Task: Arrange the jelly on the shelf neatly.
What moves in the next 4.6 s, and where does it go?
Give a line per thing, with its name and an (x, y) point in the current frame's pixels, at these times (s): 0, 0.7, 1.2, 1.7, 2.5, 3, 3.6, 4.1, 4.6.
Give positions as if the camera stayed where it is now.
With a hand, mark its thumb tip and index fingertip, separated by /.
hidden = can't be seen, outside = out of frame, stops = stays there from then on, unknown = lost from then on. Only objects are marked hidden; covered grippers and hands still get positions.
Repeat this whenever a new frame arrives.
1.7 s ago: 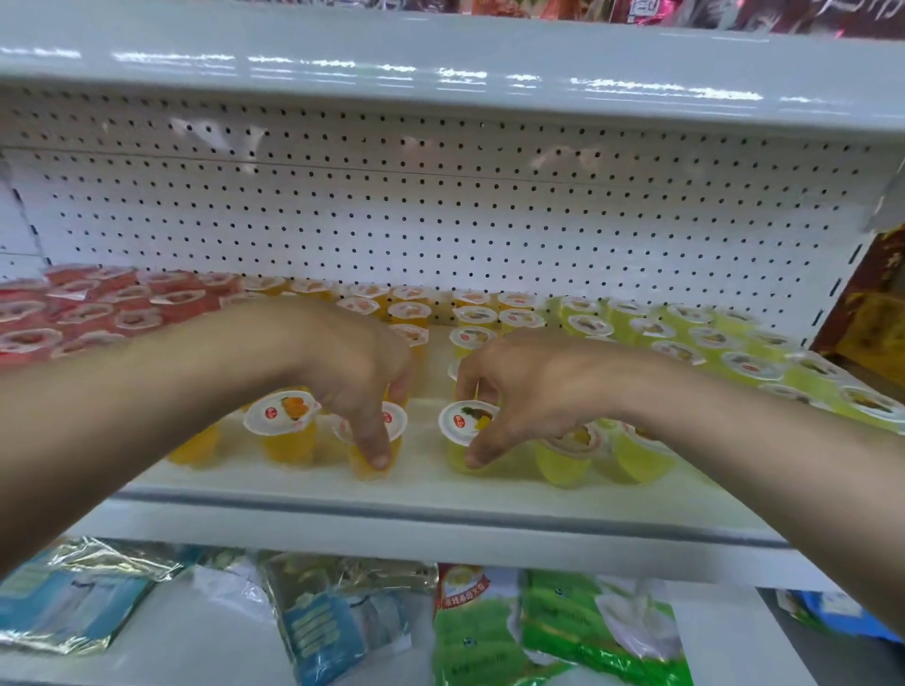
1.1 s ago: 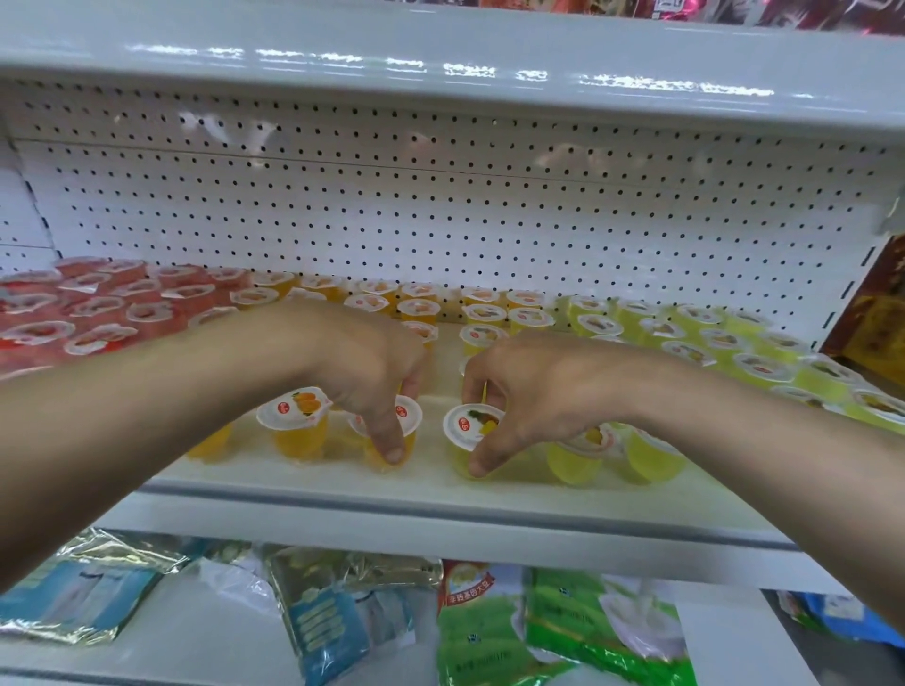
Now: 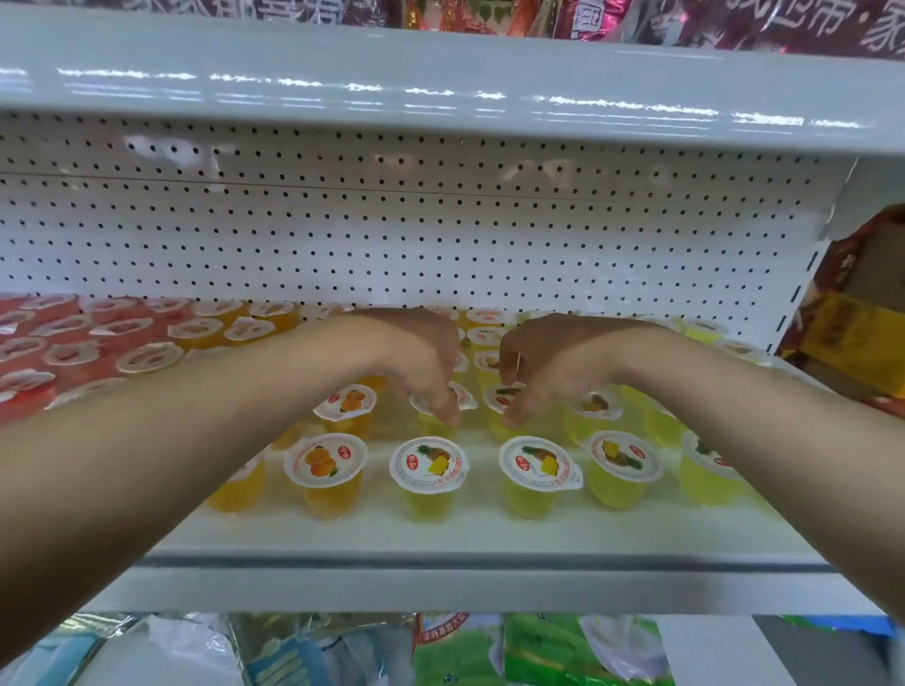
left hand: (466, 417)/(436, 384) (465, 359)/(439, 345) (429, 291)/(396, 280) (397, 316)/(373, 307) (403, 318)/(367, 304) (419, 300)/(381, 287) (572, 315)/(539, 307) (567, 325)/(543, 316) (590, 339)/(554, 326)
right hand: (500, 421)/(503, 378) (489, 373)/(499, 352) (473, 329)/(479, 312) (433, 317)/(439, 306) (429, 318)/(441, 310) (456, 294)/(472, 288) (595, 320)/(607, 315) (582, 326)/(597, 315) (605, 344)/(621, 333)

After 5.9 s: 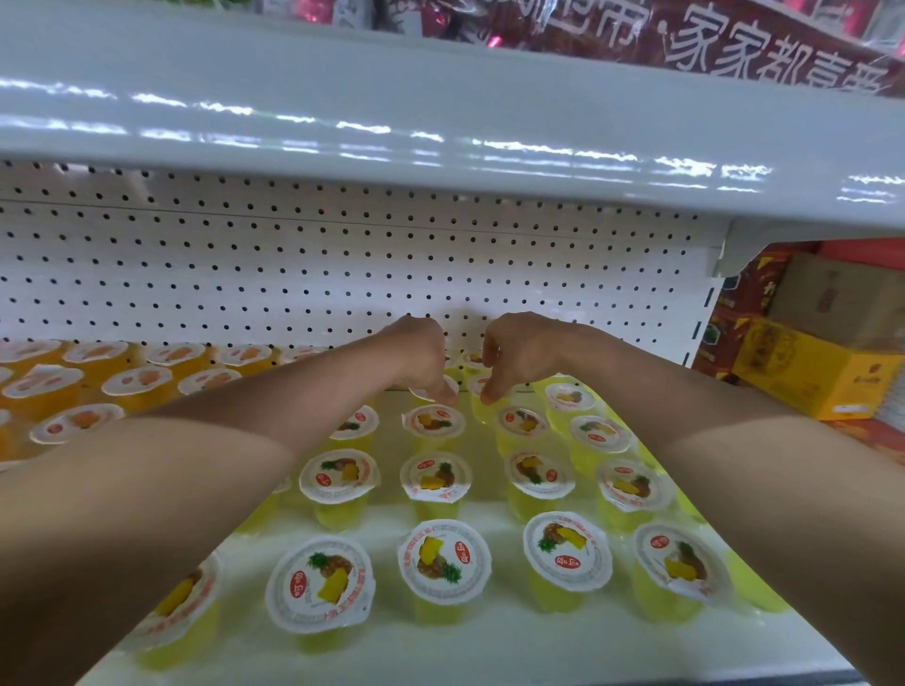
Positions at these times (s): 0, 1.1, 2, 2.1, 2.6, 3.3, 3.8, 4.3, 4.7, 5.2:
left hand: (461, 400)/(436, 365) (471, 437)/(442, 407) (477, 455)/(446, 420) (480, 476)/(450, 438) (484, 495)/(460, 442) (504, 516)/(461, 452) (479, 632)/(457, 538) (490, 634)/(466, 518) (362, 639)/(350, 520) (368, 639)/(354, 527)
right hand: (480, 401)/(493, 368) (505, 443)/(529, 413) (508, 455)/(531, 431) (509, 476)/(540, 451) (520, 492)/(522, 437) (526, 514)/(534, 461) (563, 619)/(551, 518) (557, 628)/(548, 521) (437, 628)/(437, 501) (444, 618)/(440, 509)

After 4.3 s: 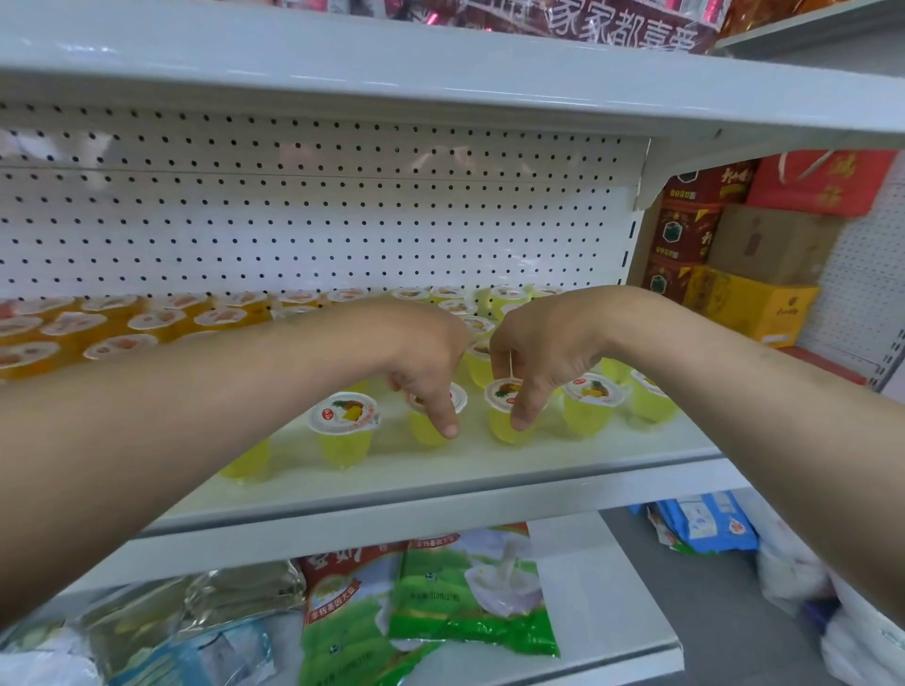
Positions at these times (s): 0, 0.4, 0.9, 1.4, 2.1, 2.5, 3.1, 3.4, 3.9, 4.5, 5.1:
left hand: (463, 437)/(442, 380) (376, 440)/(356, 387) (380, 445)/(360, 392) (378, 401)/(355, 341) (500, 363)/(430, 359) (589, 345)/(517, 364) (568, 296)/(508, 311) (498, 274)/(464, 279) (505, 278)/(483, 277) (519, 304)/(496, 290) (516, 303)/(493, 288)
right hand: (508, 429)/(501, 378) (427, 427)/(420, 366) (431, 428)/(423, 374) (439, 373)/(450, 301) (556, 358)/(613, 342) (678, 342)/(699, 334) (666, 287)/(658, 276) (586, 261)/(591, 256) (549, 283)/(562, 283) (544, 298)/(555, 291) (537, 298)/(544, 291)

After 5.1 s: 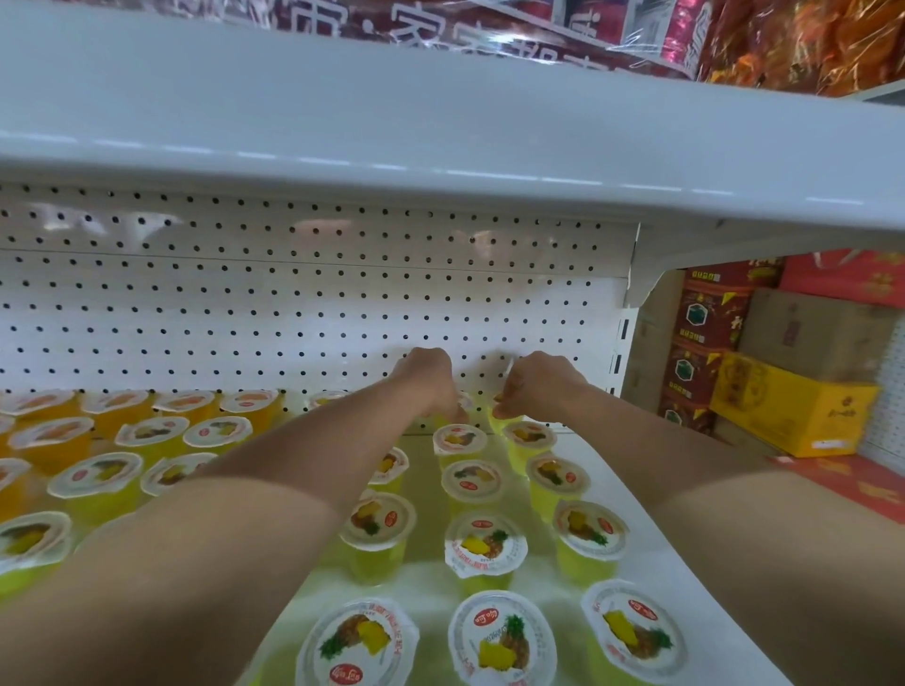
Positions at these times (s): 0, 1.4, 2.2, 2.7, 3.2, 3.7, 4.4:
left hand: (469, 419)/(436, 399) (496, 443)/(455, 417) (499, 486)/(466, 447) (523, 546)/(462, 514) (521, 550)/(469, 522) (506, 481)/(459, 453) (503, 480)/(457, 457)
right hand: (495, 415)/(507, 404) (515, 441)/(531, 416) (526, 479)/(537, 428) (546, 534)/(619, 503) (567, 557)/(608, 513) (527, 465)/(575, 467) (526, 480)/(561, 455)

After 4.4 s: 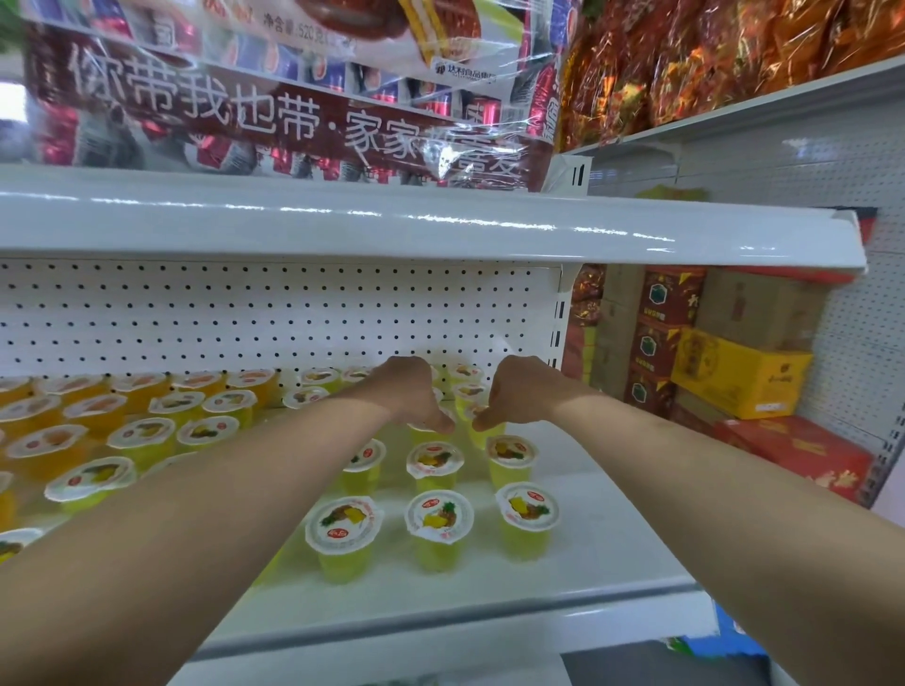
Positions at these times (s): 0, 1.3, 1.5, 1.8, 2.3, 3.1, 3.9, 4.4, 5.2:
pineapple jelly cup: (438, 529) (456, 534) (451, 528) stops
left hand: (453, 426)/(416, 409) (490, 546)/(450, 479) (432, 462)/(384, 429) (375, 538)/(330, 498) (379, 545)/(352, 496) (387, 469)/(351, 444) (379, 457)/(340, 436) (380, 458)/(347, 432) (412, 455)/(371, 431)
right hand: (471, 427)/(500, 408) (529, 541)/(533, 475) (491, 516)/(504, 448) (440, 552)/(457, 487) (428, 555)/(455, 497) (418, 477)/(435, 446) (497, 471)/(517, 439) (497, 466)/(510, 437) (512, 466)/(539, 423)

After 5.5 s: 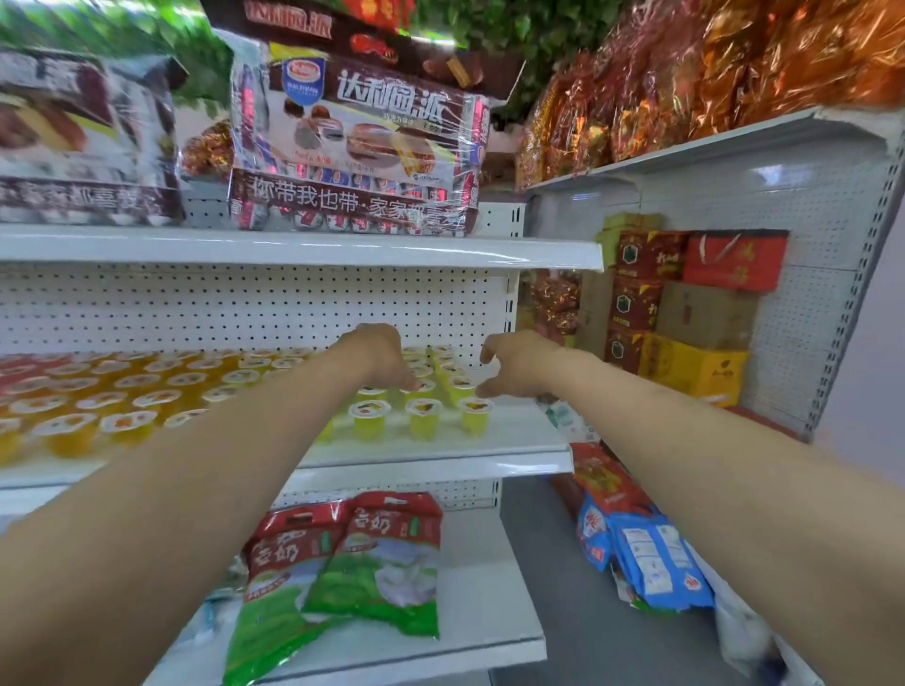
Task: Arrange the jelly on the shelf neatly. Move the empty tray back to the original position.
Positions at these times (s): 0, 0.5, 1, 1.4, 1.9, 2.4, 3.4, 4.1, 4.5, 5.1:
left hand: (425, 383)/(386, 380) (423, 487)/(371, 467) outside outside outside outside outside unknown
right hand: (476, 387)/(483, 353) (497, 486)/(496, 407) outside outside outside/(500, 653) outside outside outside unknown

